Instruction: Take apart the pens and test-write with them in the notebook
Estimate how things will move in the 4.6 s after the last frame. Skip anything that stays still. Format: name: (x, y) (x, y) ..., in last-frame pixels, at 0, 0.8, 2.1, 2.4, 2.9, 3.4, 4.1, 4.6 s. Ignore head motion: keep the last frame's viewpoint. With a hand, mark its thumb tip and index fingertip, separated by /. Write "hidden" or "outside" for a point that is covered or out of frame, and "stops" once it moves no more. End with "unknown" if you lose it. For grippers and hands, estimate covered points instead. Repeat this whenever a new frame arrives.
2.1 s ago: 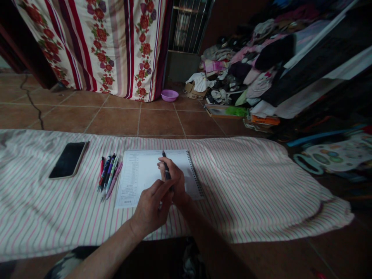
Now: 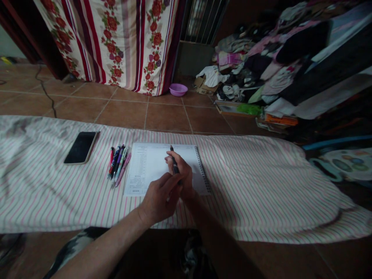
black click pen: (176, 165) (175, 165) (175, 165) (174, 165) (169, 164) (161, 159) (147, 158) (146, 158)
left hand: (178, 187)/(184, 177) (178, 188)/(185, 178) (177, 188)/(183, 178) (178, 189)/(183, 178) (174, 187)/(179, 175) (148, 188)/(152, 181) (144, 195)/(149, 179) (143, 194)/(150, 177)
right hand: (170, 160)/(168, 153) (171, 160)/(168, 153) (170, 161)/(167, 154) (169, 161)/(166, 154) (163, 161)/(161, 153) (151, 154)/(149, 154) (138, 156)/(137, 157) (137, 157)/(136, 157)

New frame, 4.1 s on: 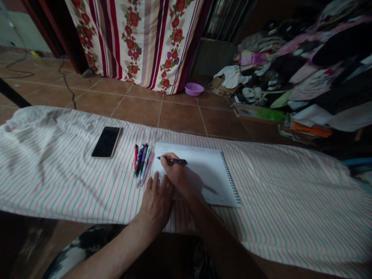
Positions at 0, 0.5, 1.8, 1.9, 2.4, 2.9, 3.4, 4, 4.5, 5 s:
black click pen: (173, 160) (171, 160) (195, 166) (199, 167) (209, 168) (210, 168) (206, 168) (206, 169) (224, 169) (256, 164)
left hand: (169, 199)/(174, 183) (169, 198)/(175, 180) (195, 185)/(191, 173) (201, 186)/(197, 173) (213, 189)/(214, 179) (216, 190)/(216, 179) (212, 188)/(212, 176) (211, 192)/(213, 182) (216, 200)/(217, 177) (209, 190)/(209, 177)
right hand: (164, 158)/(162, 158) (163, 158)/(161, 158) (186, 159)/(182, 156) (190, 159)/(186, 155) (201, 162)/(197, 156) (203, 162)/(198, 156) (199, 162)/(196, 155) (197, 164)/(193, 157) (213, 161)/(207, 156) (241, 157)/(234, 168)

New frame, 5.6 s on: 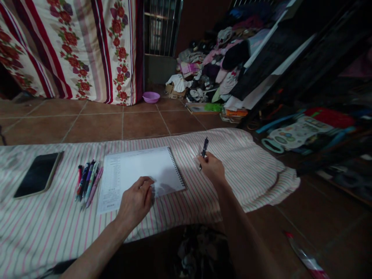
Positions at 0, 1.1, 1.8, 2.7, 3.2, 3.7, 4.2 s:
left hand: (149, 189)/(155, 184) (143, 189)/(146, 185) (124, 187)/(130, 182) (84, 187)/(84, 190) (82, 186)/(83, 190) (70, 187)/(76, 186) (83, 180)/(84, 181)
right hand: (199, 156)/(200, 157) (202, 159)/(205, 159) (183, 155)/(183, 152) (127, 169)/(122, 169) (125, 169)/(119, 168) (128, 166)/(123, 165) (133, 164)/(128, 163)

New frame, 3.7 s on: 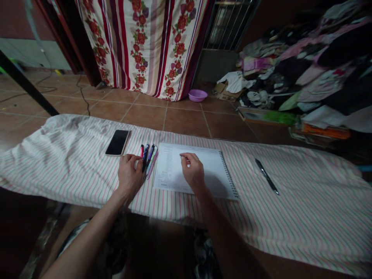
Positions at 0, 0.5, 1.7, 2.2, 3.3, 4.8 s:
purple pen: (150, 156) (150, 156) (150, 156) (151, 150) (146, 143) hidden
left hand: (141, 160)/(142, 161) (148, 158)/(147, 159) (150, 155)/(150, 154) (148, 153)/(148, 150) (146, 143)/(145, 144) unknown
right hand: (185, 158)/(179, 156) (189, 158)/(184, 155) (188, 157)/(182, 155) (189, 157)/(183, 155) (186, 157)/(183, 153) (199, 139)/(204, 138)

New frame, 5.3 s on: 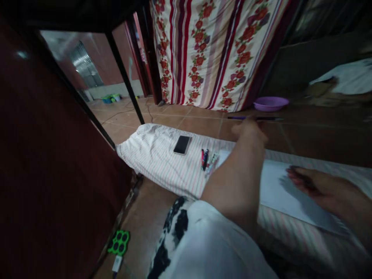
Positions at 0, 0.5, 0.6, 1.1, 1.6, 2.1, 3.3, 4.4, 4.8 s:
purple pen: (255, 119) (257, 138) (257, 143) (251, 156) (255, 166) (257, 167) stops
left hand: (243, 117)/(254, 121) (258, 136)/(258, 135) (258, 143)/(257, 143) (259, 158)/(250, 157) (264, 168)/(255, 166) (261, 169)/(256, 166) (258, 169)/(253, 169) (253, 173)/(252, 172) (253, 171)/(251, 171)

